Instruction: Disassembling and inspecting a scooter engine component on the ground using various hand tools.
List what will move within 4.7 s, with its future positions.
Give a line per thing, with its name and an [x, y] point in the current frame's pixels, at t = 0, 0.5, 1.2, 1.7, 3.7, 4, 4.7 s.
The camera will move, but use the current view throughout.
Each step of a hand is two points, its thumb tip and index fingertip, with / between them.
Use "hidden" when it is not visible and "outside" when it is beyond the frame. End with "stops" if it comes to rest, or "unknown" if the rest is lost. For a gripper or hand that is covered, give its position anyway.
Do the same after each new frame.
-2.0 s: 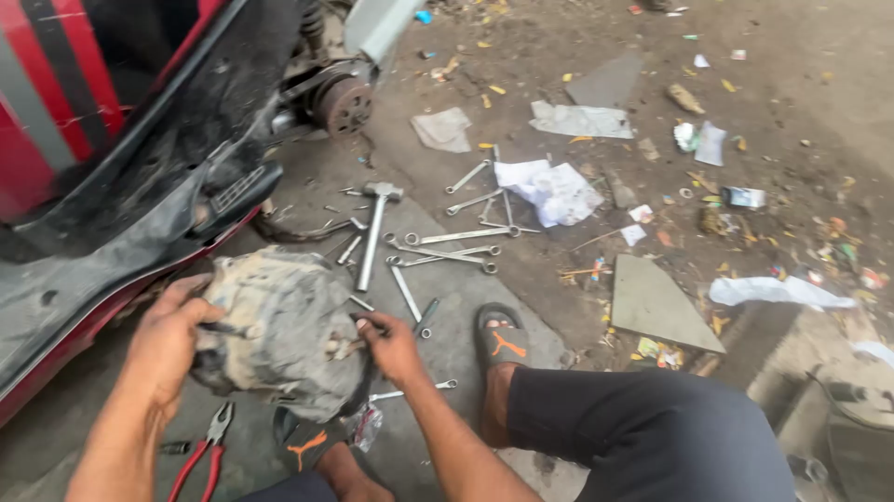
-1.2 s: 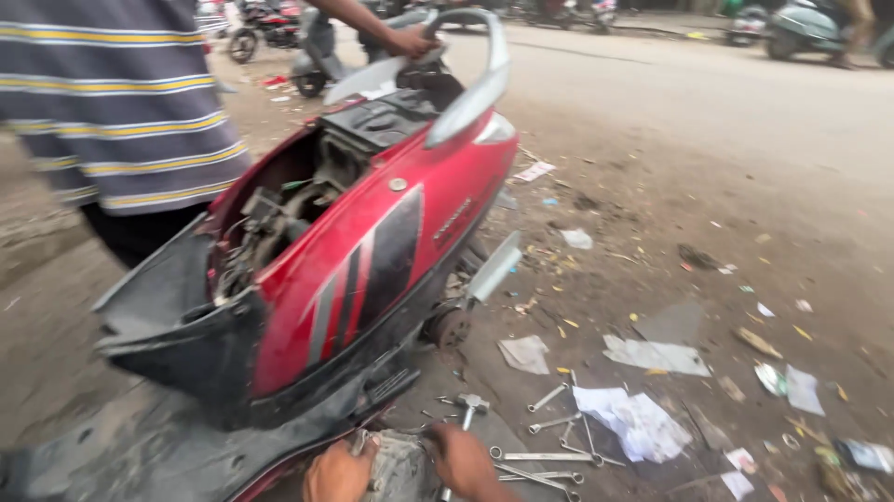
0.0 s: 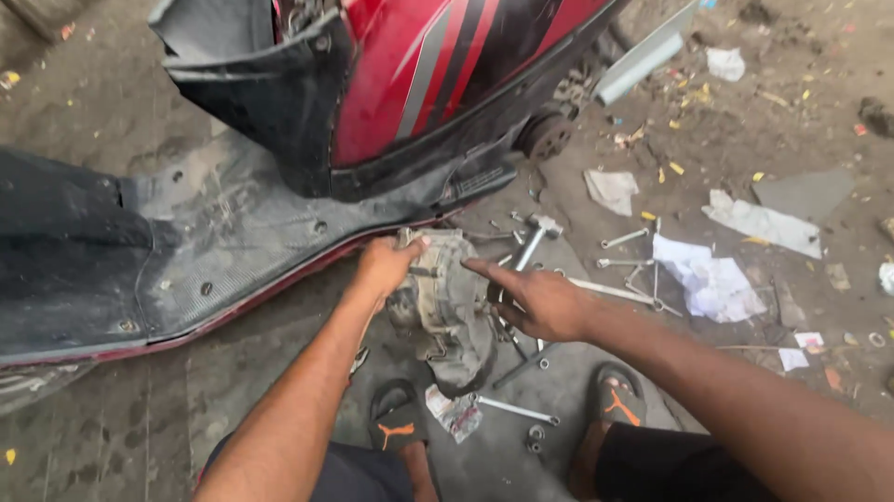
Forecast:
dusty grey metal engine casing: [444, 310] [450, 306] [450, 294] [449, 287] hidden hidden [451, 277]
left hand: [426, 241]/[415, 246] [445, 241]/[433, 248] [440, 238]/[423, 252] [453, 241]/[436, 247] unknown
right hand: [497, 313]/[468, 259] [463, 286]/[464, 265] [506, 253]/[506, 234] [521, 281]/[514, 229] outside outside [517, 293]/[509, 265]

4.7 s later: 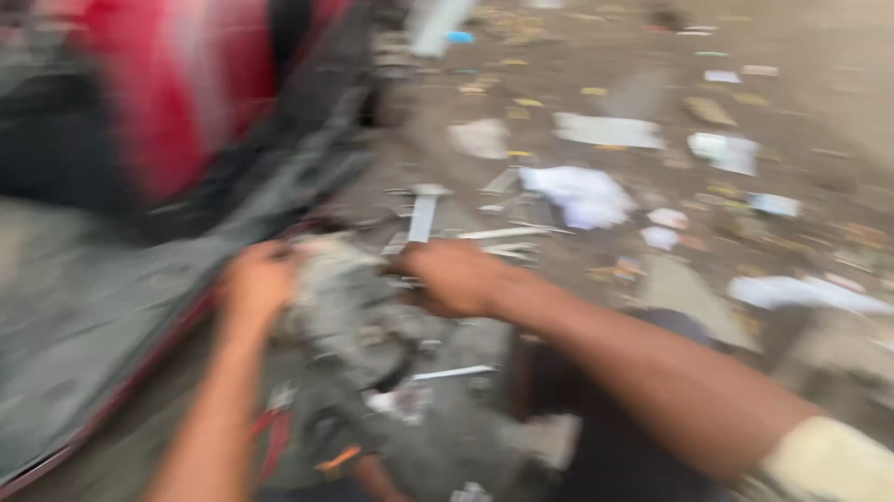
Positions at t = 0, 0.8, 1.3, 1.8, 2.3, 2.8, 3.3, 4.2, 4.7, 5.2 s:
dusty grey metal engine casing: [346, 307] [342, 316] [335, 316] [344, 313] [346, 313] [347, 315] [352, 319] [370, 312] [379, 311] [379, 307]
left hand: [305, 254]/[284, 254] [294, 256]/[281, 263] [277, 257]/[267, 273] [283, 256]/[278, 274] [289, 254]/[280, 273] [301, 254]/[288, 265] [325, 261]/[311, 266] [335, 248]/[325, 260] [343, 246]/[336, 266] [339, 246]/[333, 261]
right hand: [407, 300]/[391, 275] [459, 323]/[432, 294] [460, 329]/[438, 303] [456, 325]/[429, 295] [457, 329]/[431, 300] [453, 330]/[427, 298] [426, 324]/[398, 275] [418, 295]/[391, 240] [429, 284]/[405, 235] [432, 294]/[403, 234]

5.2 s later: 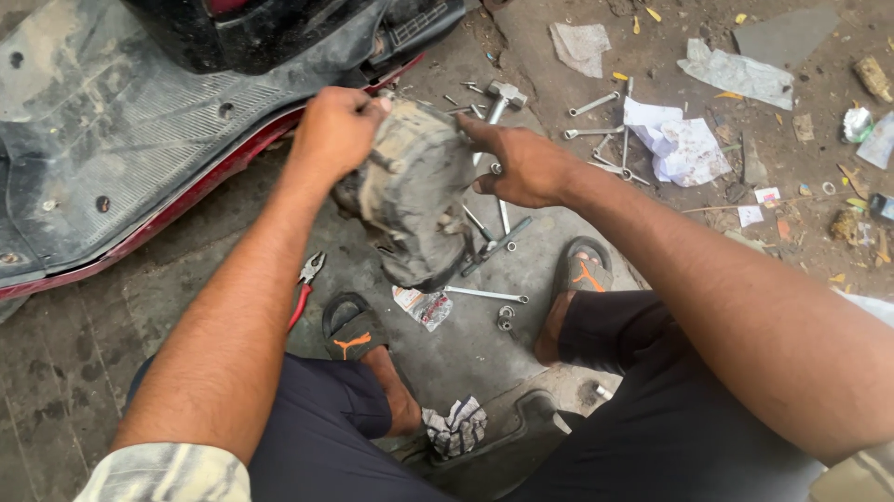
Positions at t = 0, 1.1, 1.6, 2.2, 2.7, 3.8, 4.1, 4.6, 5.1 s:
dusty grey metal engine casing: [415, 188] [377, 174] [383, 182] [398, 184] [399, 183] [389, 185] [380, 182] [377, 182] [392, 180]
left hand: [386, 103]/[375, 122] [352, 91]/[332, 105] [354, 92]/[334, 101] [369, 96]/[348, 108] [386, 101]/[365, 112] [355, 98]/[332, 113] [346, 104]/[329, 121] [347, 108]/[335, 121] [386, 105]/[370, 108]
right hand: [479, 188]/[463, 108] [462, 256]/[458, 228] [462, 248]/[467, 243] [479, 252]/[474, 209] [477, 266]/[468, 223] [439, 274]/[484, 249] [436, 275]/[471, 256] [447, 274]/[468, 245] [465, 283]/[471, 234]

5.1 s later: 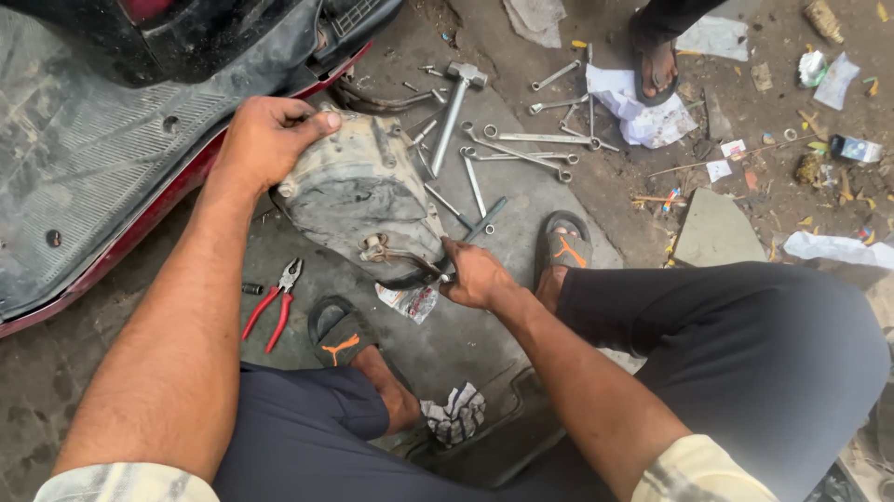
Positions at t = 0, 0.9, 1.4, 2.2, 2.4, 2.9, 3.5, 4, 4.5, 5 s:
dusty grey metal engine casing: [358, 195] [377, 211] [376, 206] [393, 204] [384, 201] [378, 202] [372, 203] stops
left hand: [338, 123]/[324, 125] [344, 127]/[323, 137] [323, 121]/[310, 142] [335, 113]/[337, 134] [325, 113]/[329, 133] [315, 118]/[317, 139] [296, 126]/[288, 146] [300, 121]/[288, 140] stops
right hand: [445, 288]/[446, 237] [459, 267]/[452, 225] [406, 249]/[360, 172] [435, 186]/[447, 189] [433, 185]/[444, 193] [431, 184]/[437, 186] [419, 190]/[432, 187] [421, 186]/[432, 184] stops

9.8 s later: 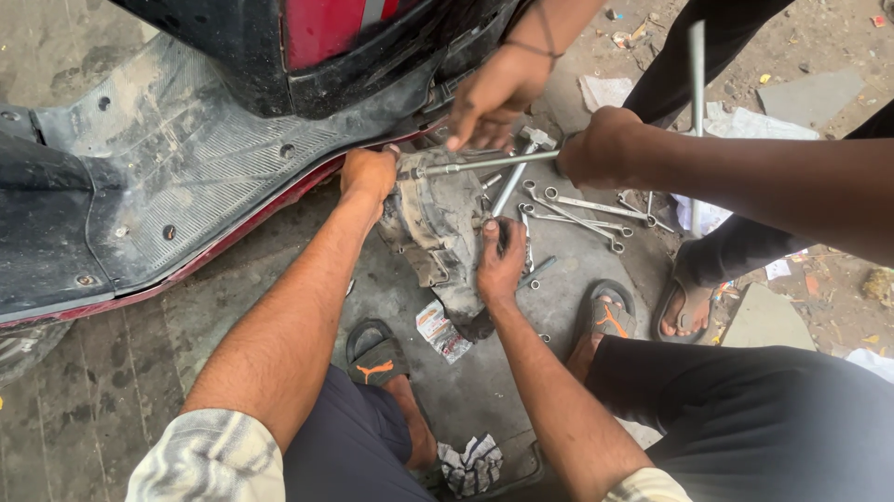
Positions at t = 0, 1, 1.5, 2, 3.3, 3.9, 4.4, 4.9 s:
dusty grey metal engine casing: [436, 230] [418, 236] [408, 231] [414, 243] [415, 242] [410, 244] [409, 254] [412, 247]
left hand: [397, 147]/[383, 159] [376, 163]/[374, 177] [365, 165]/[353, 179] [377, 169]/[351, 188] [369, 174]/[344, 188] [364, 179]/[331, 193] [355, 189]/[324, 202] [365, 176]/[336, 188]
right hand: [490, 221]/[493, 223] [465, 242]/[473, 223] [440, 253]/[457, 223] [452, 255]/[465, 231] [449, 259]/[476, 235] stops

